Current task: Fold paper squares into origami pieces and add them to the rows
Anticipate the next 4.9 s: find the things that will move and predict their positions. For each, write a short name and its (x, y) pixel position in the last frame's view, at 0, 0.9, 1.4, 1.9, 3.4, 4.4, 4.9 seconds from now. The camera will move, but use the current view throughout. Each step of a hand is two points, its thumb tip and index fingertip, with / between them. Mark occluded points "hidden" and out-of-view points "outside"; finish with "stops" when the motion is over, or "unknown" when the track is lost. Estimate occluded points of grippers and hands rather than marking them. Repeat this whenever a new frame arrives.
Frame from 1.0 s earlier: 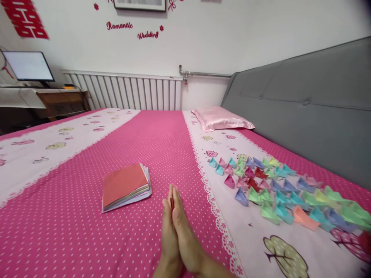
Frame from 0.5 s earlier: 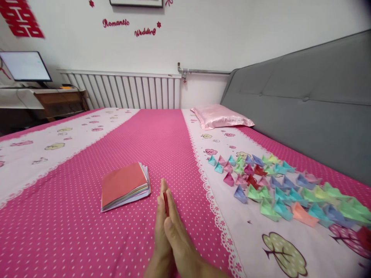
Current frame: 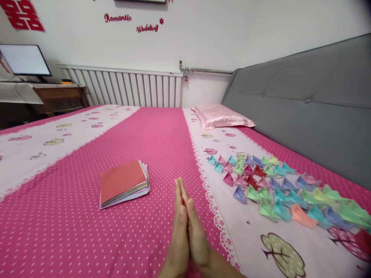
folded red origami paper: (183, 202) (185, 208) (162, 204) (151, 204) (169, 197) (175, 204) (179, 206)
left hand: (181, 204)/(177, 187) (183, 212)/(179, 189) (156, 201)/(157, 181) (134, 198)/(142, 181) (164, 192)/(169, 188) (167, 195)/(174, 192) (178, 198)/(183, 194)
right hand: (188, 199)/(182, 183) (190, 197)/(182, 181) (168, 218)/(166, 193) (153, 228)/(154, 198) (179, 216)/(172, 192) (182, 195)/(182, 197) (181, 196)/(185, 188)

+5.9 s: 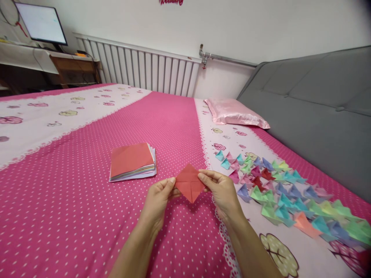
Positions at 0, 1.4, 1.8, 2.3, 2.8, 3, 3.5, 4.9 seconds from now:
folded red origami paper: (190, 183) (191, 182) (189, 184) (192, 195) (188, 196) (185, 192) (185, 170) (191, 183)
left hand: (180, 178)/(185, 181) (173, 185)/(174, 186) (181, 180)/(185, 179) (190, 187)/(193, 189) (187, 184)/(185, 184) (180, 177)/(179, 180) (184, 182)/(182, 186) (184, 185)/(185, 175)
right hand: (200, 174)/(199, 171) (202, 172)/(201, 169) (199, 174)/(198, 171) (193, 180)/(191, 181) (194, 182)/(194, 185) (195, 183)/(196, 183) (192, 180)/(194, 178) (199, 180)/(195, 173)

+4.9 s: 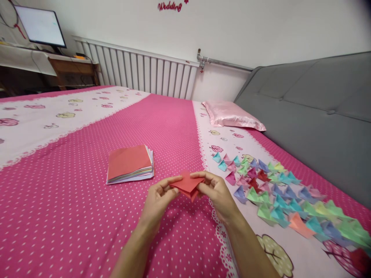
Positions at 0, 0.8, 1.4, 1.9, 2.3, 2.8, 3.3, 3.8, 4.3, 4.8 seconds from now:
folded red origami paper: (188, 185) (186, 184) (185, 190) (183, 195) (187, 206) (190, 201) (190, 203) (177, 186) (180, 191) (182, 193)
left hand: (181, 187)/(182, 178) (183, 188)/(182, 181) (180, 183)/(176, 170) (184, 187)/(184, 193) (191, 195)/(189, 205) (187, 188)/(194, 197) (187, 190)/(194, 194) (173, 182)/(177, 178) (175, 184)/(180, 182) (180, 185)/(186, 186)
right hand: (196, 182)/(191, 176) (193, 179)/(188, 175) (189, 182)/(195, 178) (186, 185)/(185, 182) (187, 183)/(188, 189) (194, 177)/(192, 184) (190, 182)/(191, 179) (199, 182)/(187, 171) (192, 187)/(185, 184) (188, 182)/(190, 182)

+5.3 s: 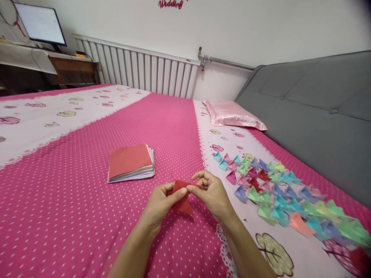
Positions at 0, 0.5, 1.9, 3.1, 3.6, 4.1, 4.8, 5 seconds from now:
folded red origami paper: (183, 197) (182, 201) (188, 180) (182, 180) (178, 176) (178, 177) (181, 179) (182, 180)
left hand: (188, 190)/(189, 188) (182, 183)/(184, 193) (187, 188)/(187, 183) (186, 187)/(185, 183) (180, 181)/(178, 180) (181, 183)/(179, 180) (184, 186)/(183, 184) (184, 186)/(184, 184)
right hand: (187, 186)/(193, 180) (192, 181)/(191, 178) (198, 175)/(197, 169) (192, 183)/(183, 183) (194, 181)/(193, 175) (197, 178)/(194, 176) (195, 180)/(190, 178) (194, 181)/(189, 178)

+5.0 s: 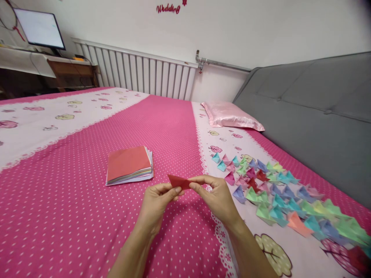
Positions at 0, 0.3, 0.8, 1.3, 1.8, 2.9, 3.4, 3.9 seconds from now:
folded red origami paper: (180, 182) (183, 186) (184, 186) (190, 192) (184, 187) (180, 181) (186, 185) (188, 185)
left hand: (182, 189)/(182, 186) (187, 193)/(187, 191) (187, 190)/(188, 190) (192, 196)/(194, 194) (181, 186)/(183, 182) (177, 184)/(179, 179) (183, 187)/(182, 182) (193, 193)/(187, 182)
right hand: (191, 183)/(187, 180) (189, 184)/(185, 182) (190, 184)/(187, 184) (191, 185)/(187, 188) (195, 179)/(188, 176) (192, 187)/(183, 179) (186, 188)/(178, 177) (190, 191)/(181, 178)

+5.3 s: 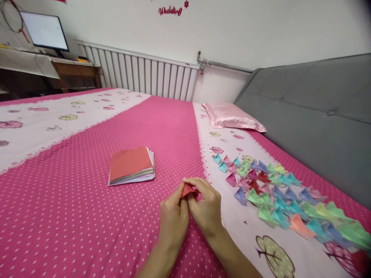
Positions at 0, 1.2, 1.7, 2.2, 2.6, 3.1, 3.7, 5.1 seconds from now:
folded red origami paper: (188, 190) (187, 188) (180, 189) (178, 187) (178, 188) (173, 187) (171, 179) (182, 184)
left hand: (185, 198)/(190, 183) (190, 195)/(191, 184) (178, 185)/(181, 176) (175, 187)/(178, 170) (174, 184)/(177, 171) (166, 179)/(177, 168) (171, 181)/(171, 166) (188, 189)/(183, 181)
right hand: (193, 189)/(183, 181) (195, 191)/(182, 176) (190, 189)/(176, 176) (187, 189)/(176, 173) (186, 188)/(176, 178) (174, 205)/(171, 178) (169, 206)/(163, 184) (193, 182)/(193, 183)

